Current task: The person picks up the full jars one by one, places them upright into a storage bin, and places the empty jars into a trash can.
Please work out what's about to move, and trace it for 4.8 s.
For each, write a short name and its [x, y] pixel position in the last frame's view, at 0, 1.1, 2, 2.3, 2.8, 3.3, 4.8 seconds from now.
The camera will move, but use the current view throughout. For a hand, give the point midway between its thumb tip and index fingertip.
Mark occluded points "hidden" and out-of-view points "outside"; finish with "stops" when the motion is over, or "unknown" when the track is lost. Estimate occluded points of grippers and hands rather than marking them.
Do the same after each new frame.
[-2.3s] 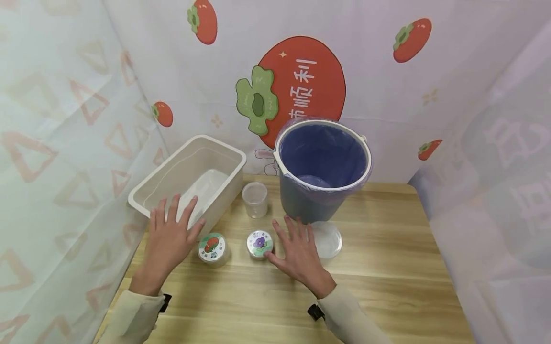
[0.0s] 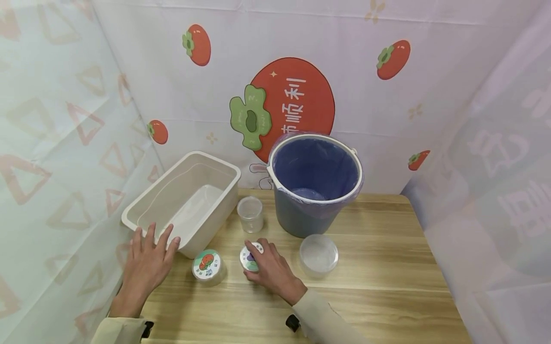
jar with purple grape lid: [252, 258] [238, 243] [224, 224] [216, 216] [205, 203] [193, 195] [186, 205]
right hand: [244, 257] [229, 243] [215, 223] [207, 215] [196, 203] [183, 196] [177, 205]

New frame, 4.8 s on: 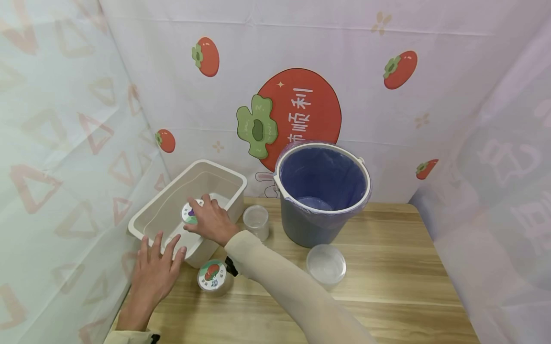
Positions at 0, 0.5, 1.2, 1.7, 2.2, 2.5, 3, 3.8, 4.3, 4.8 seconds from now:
jar with purple grape lid: [193, 213] [194, 216] [194, 222] [196, 226] [196, 232] [200, 234] stops
right hand: [184, 213] [187, 217] [193, 225] [194, 226] [195, 227] [191, 224] [190, 222] [210, 227] [225, 227] [248, 218]

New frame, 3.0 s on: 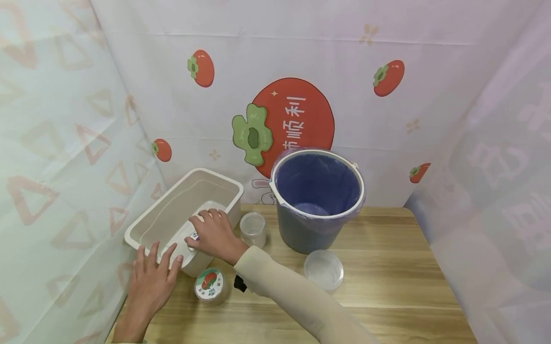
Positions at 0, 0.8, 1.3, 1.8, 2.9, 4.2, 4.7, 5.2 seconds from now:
jar with red fruit lid: [211, 285] [211, 285] [211, 285] [211, 285] [211, 285] [211, 285] [218, 281] [221, 275]
left hand: [175, 253] [175, 251] [181, 250] [197, 252] [237, 274] [229, 287] [226, 285] [232, 279]
right hand: [187, 229] [207, 234] [221, 233] [244, 224] [306, 209] [319, 214] stops

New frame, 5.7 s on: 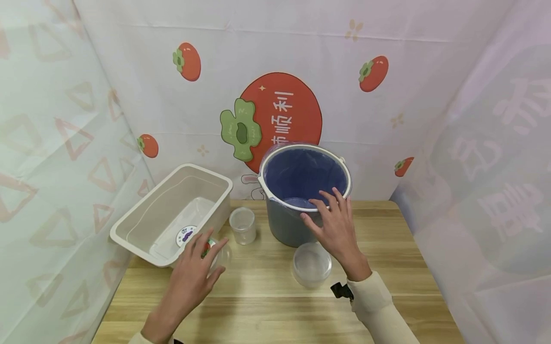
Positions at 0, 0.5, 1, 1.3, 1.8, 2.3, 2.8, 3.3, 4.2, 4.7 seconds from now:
jar with red fruit lid: [214, 253] [216, 234] [222, 212] [232, 201] [255, 186] [276, 178] [289, 176] [294, 178] [298, 201] [298, 201]
left hand: [224, 257] [228, 238] [232, 216] [242, 203] [263, 186] [284, 178] [298, 174] [303, 176] [303, 177] [292, 177]

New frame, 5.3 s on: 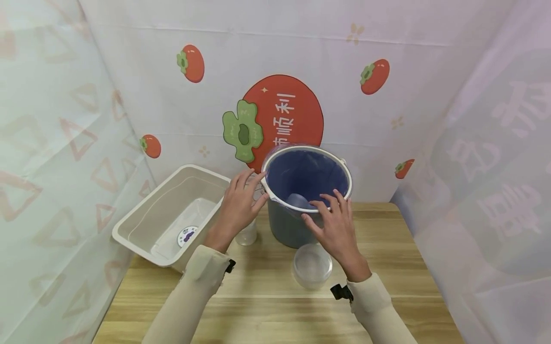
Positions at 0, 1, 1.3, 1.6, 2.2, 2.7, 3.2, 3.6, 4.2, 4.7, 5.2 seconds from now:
small clear plastic jar: [246, 233] [246, 233] [246, 233] [246, 233] [249, 225] [248, 225] [247, 217] [243, 202] [243, 180] [262, 166] [284, 172]
left hand: [266, 185] [255, 208] [256, 213] [255, 217] [254, 221] [253, 219] [251, 210] [248, 199] [248, 178] [268, 161] [292, 167]

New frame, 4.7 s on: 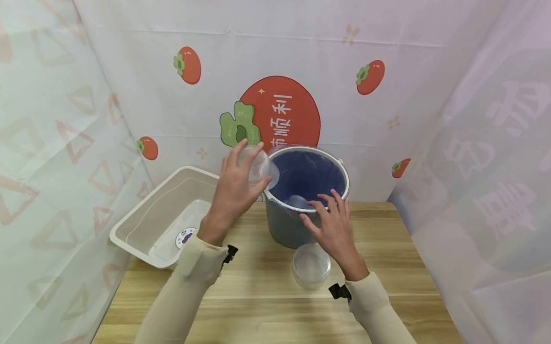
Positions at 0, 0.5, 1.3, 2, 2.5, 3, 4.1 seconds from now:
small clear plastic jar: [258, 166] [281, 172] [303, 199] stops
left hand: [266, 162] [289, 167] [297, 178] [292, 188] [285, 209] [285, 233] [314, 273]

